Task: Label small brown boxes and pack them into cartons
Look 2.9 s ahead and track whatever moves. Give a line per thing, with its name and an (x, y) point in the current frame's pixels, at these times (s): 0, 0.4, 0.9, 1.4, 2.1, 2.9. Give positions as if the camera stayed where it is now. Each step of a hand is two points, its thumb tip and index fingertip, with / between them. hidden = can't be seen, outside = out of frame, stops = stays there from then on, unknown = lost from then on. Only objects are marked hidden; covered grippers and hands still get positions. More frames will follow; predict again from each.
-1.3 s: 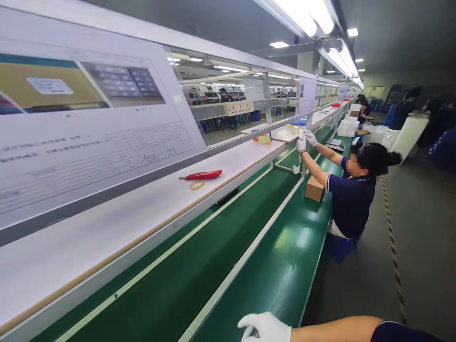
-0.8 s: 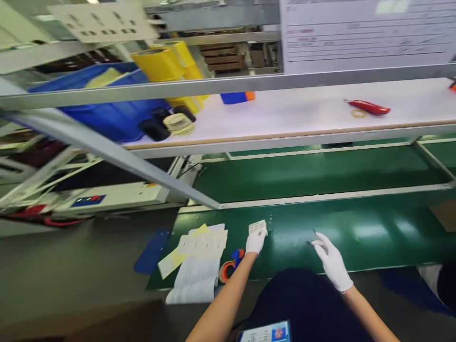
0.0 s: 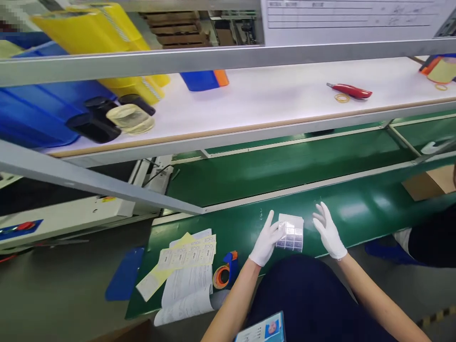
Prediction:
clear plastic compartment box: (290, 233) (309, 232) (307, 230) (303, 225) (304, 224) (309, 229)
left hand: (282, 231)/(271, 213) (307, 240)/(298, 215) (307, 235)/(294, 209) (307, 236)/(293, 210) (308, 230)/(292, 209) (308, 234)/(296, 210)
right hand: (315, 219)/(322, 203) (314, 224)/(327, 200) (317, 222)/(318, 205) (309, 223)/(307, 208) (305, 223)/(310, 198) (318, 222)/(316, 227)

